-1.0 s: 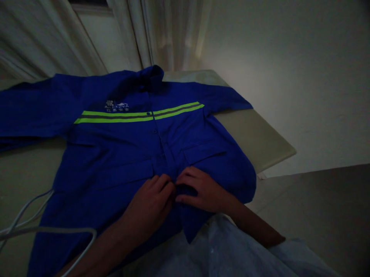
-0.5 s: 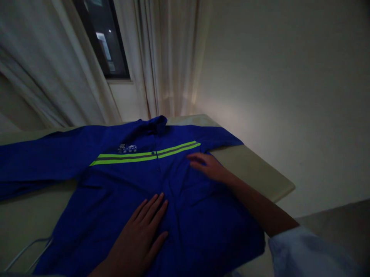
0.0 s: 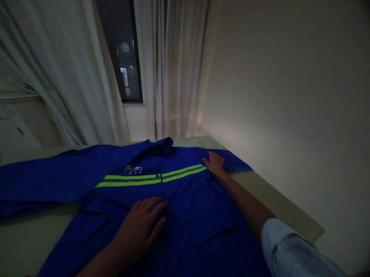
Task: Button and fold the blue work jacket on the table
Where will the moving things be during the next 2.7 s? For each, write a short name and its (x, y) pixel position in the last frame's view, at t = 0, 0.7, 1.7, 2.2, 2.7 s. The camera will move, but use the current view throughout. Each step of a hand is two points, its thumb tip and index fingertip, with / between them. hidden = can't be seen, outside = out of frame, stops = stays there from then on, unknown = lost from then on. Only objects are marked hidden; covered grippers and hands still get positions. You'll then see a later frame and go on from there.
blue work jacket with continuous reflective stripe: (165, 208) (159, 198) (166, 213) (169, 217) (168, 213)
left hand: (161, 220)/(168, 207) (158, 209)/(161, 192) unknown
right hand: (203, 159)/(206, 153) (155, 136)/(157, 139) (229, 161)/(231, 161) (236, 164)/(242, 164) (224, 151)/(227, 148)

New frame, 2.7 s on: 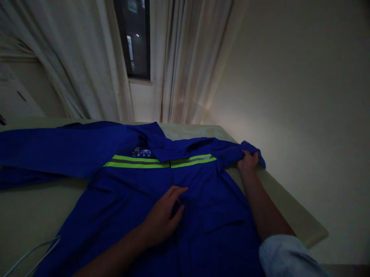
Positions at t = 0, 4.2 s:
right hand: (238, 144)/(241, 141) (198, 163)/(194, 157)

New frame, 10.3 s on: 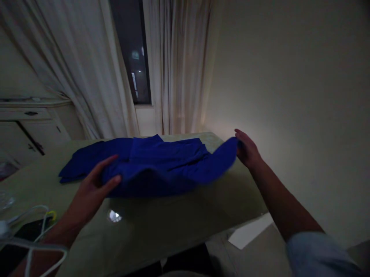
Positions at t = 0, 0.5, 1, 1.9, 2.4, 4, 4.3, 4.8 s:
blue work jacket with continuous reflective stripe: (171, 168) (169, 163) (203, 176) (219, 157) (226, 154) (219, 154) stops
dark blue work jacket with split reflective stripes: (92, 156) (92, 156) (92, 156) (118, 149) (116, 146) (139, 178) (149, 152) (155, 165)
left hand: (121, 179)/(113, 162) (127, 181)/(119, 179) unknown
right hand: (235, 133)/(233, 131) (201, 179)/(194, 170) (206, 159)/(205, 152) (215, 174)/(217, 172) (195, 149)/(195, 146) (174, 170)/(172, 168) (195, 136)/(194, 131) (220, 159)/(215, 151)

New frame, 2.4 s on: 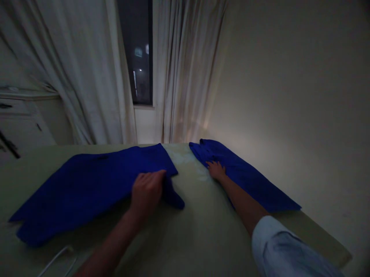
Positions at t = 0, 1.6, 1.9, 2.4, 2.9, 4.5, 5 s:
blue work jacket with continuous reflective stripe: (243, 175) (245, 188) stops
dark blue work jacket with split reflective stripes: (98, 185) (137, 235) (150, 188) (169, 213) (172, 252) (191, 218) (177, 221)
left hand: (159, 180)/(165, 176) (117, 185)/(108, 177) (124, 159)/(116, 151) (101, 247)/(134, 194) unknown
right hand: (205, 166)/(204, 162) (186, 207)/(181, 201) (212, 156)/(209, 148) (248, 191)/(237, 177) (210, 189)/(207, 174) unknown

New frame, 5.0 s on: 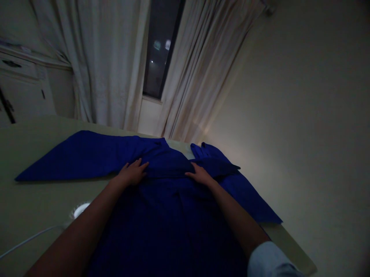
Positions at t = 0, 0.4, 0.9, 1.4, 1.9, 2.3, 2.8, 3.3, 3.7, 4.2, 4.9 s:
dark blue work jacket with split reflective stripes: (176, 212) (176, 211) (172, 200) (172, 206) (176, 206) (173, 209) (178, 210) (177, 210) (177, 210) (172, 202) (170, 202)
right hand: (185, 175)/(188, 163) (194, 174)/(193, 162) (210, 158)/(213, 152) (205, 169)/(205, 164) (182, 150)/(179, 149) (194, 160)/(200, 152) (217, 162)/(218, 162) unknown

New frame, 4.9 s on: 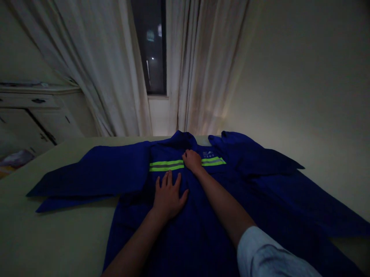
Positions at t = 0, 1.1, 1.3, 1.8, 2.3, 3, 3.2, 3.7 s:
dark blue work jacket with split reflective stripes: (194, 215) (198, 217) (212, 244) (212, 244) (224, 260) (230, 271) (230, 272) (214, 236)
left hand: (186, 189)/(180, 174) (185, 166)/(183, 163) (186, 173)/(185, 167) outside outside outside outside (248, 276)/(259, 259)
right hand: (184, 153)/(185, 155) (187, 144)/(189, 149) outside/(205, 263) outside outside outside outside (250, 262)/(232, 237)

